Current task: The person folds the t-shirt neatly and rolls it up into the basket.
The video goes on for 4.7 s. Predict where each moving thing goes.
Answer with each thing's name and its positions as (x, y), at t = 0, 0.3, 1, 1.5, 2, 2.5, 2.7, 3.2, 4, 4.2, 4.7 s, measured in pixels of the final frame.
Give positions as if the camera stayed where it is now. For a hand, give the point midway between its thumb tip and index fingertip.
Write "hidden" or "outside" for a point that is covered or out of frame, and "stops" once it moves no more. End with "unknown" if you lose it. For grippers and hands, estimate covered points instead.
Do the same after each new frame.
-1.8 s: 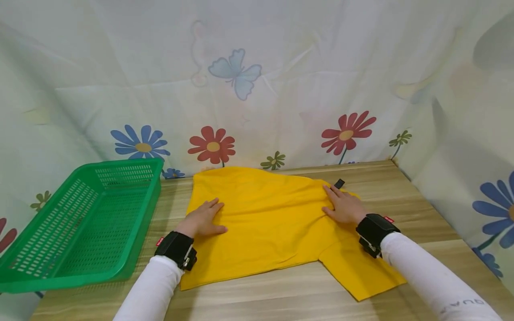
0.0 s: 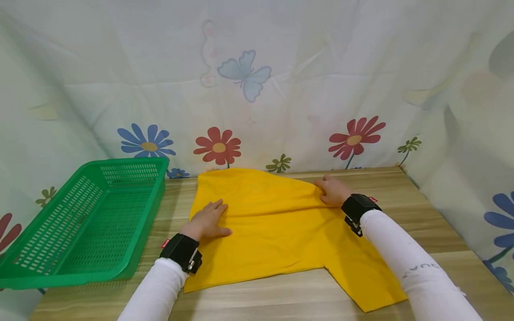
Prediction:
right hand: (318, 191) (319, 193) (328, 185) (347, 172) (355, 171) (352, 177) (345, 172) (325, 179) (327, 185) (331, 176) (339, 151)

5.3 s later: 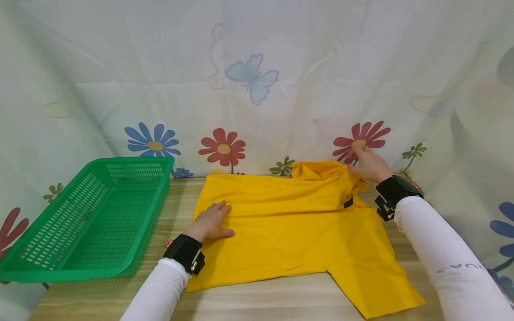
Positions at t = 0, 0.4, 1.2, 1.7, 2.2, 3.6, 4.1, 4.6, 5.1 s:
yellow t-shirt: (288, 226) (288, 226) (288, 228) (288, 228) (288, 228) (289, 233) (287, 222) (285, 218) (283, 214)
left hand: (238, 218) (239, 218) (233, 242) (224, 256) (217, 269) (209, 267) (203, 244) (207, 225) (209, 215)
right hand: (350, 163) (354, 177) (350, 234) (366, 256) (386, 289) (401, 283) (390, 237) (367, 208) (349, 188)

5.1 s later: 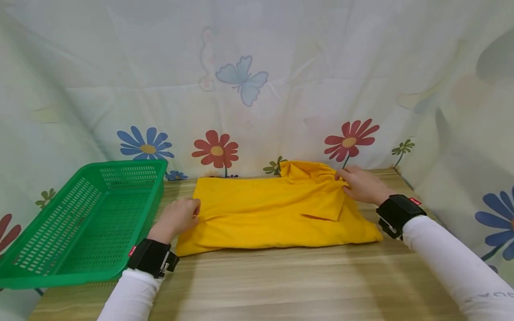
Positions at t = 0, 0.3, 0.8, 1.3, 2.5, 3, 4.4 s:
yellow t-shirt: (277, 212) (277, 213) (277, 213) (277, 219) (278, 222) (280, 236) (278, 237)
left hand: (203, 215) (207, 218) (220, 231) (221, 242) (215, 240) (213, 255) (219, 201)
right hand: (340, 185) (340, 189) (340, 222) (348, 233) (330, 223) (336, 237) (311, 176)

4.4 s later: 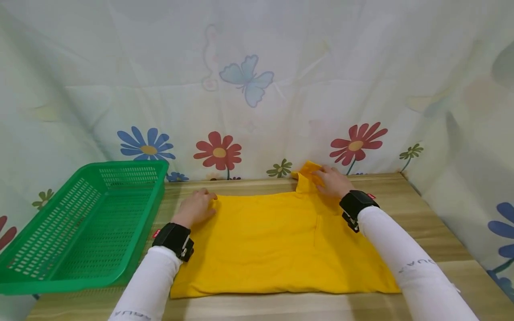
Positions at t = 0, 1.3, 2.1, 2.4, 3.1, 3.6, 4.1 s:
yellow t-shirt: (281, 242) (281, 241) (284, 240) (284, 247) (286, 254) stops
left hand: (221, 204) (222, 205) (219, 204) (217, 212) (204, 226) (209, 217) (236, 218)
right hand: (315, 180) (321, 183) (335, 180) (342, 195) (359, 237) (364, 219) (333, 230)

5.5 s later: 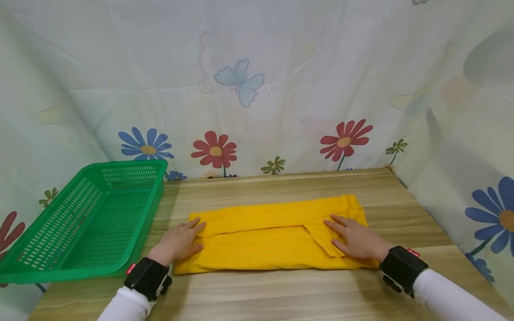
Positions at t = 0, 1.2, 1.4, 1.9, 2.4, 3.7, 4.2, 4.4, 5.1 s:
yellow t-shirt: (276, 235) (276, 219) (275, 219) (276, 219) (276, 219) (274, 221) (271, 223) stops
left hand: (210, 232) (217, 217) (227, 217) (243, 230) (246, 233) (260, 239) (263, 243) (261, 243) (248, 247)
right hand: (329, 230) (326, 212) (327, 207) (324, 211) (322, 209) (299, 203) (291, 203) (289, 204) (305, 197)

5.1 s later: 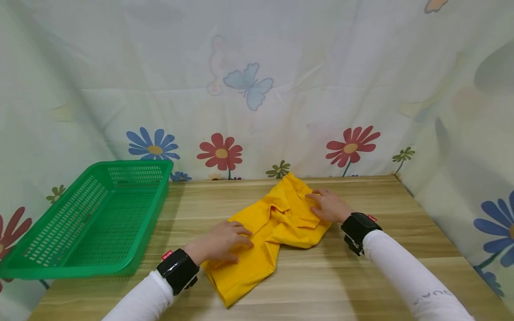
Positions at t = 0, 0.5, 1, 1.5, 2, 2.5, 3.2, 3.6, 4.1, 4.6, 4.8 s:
yellow t-shirt: (273, 228) (273, 232) (273, 235) (273, 237) (272, 237) (271, 239) (278, 231) (279, 227) stops
left hand: (252, 251) (263, 260) (273, 262) (279, 260) (276, 257) (265, 265) (275, 255) (277, 249) (278, 242) (274, 247) (267, 257)
right hand: (310, 202) (308, 203) (298, 200) (288, 195) (287, 196) (282, 241) (295, 238) (300, 228) (306, 218) (306, 228) (305, 246)

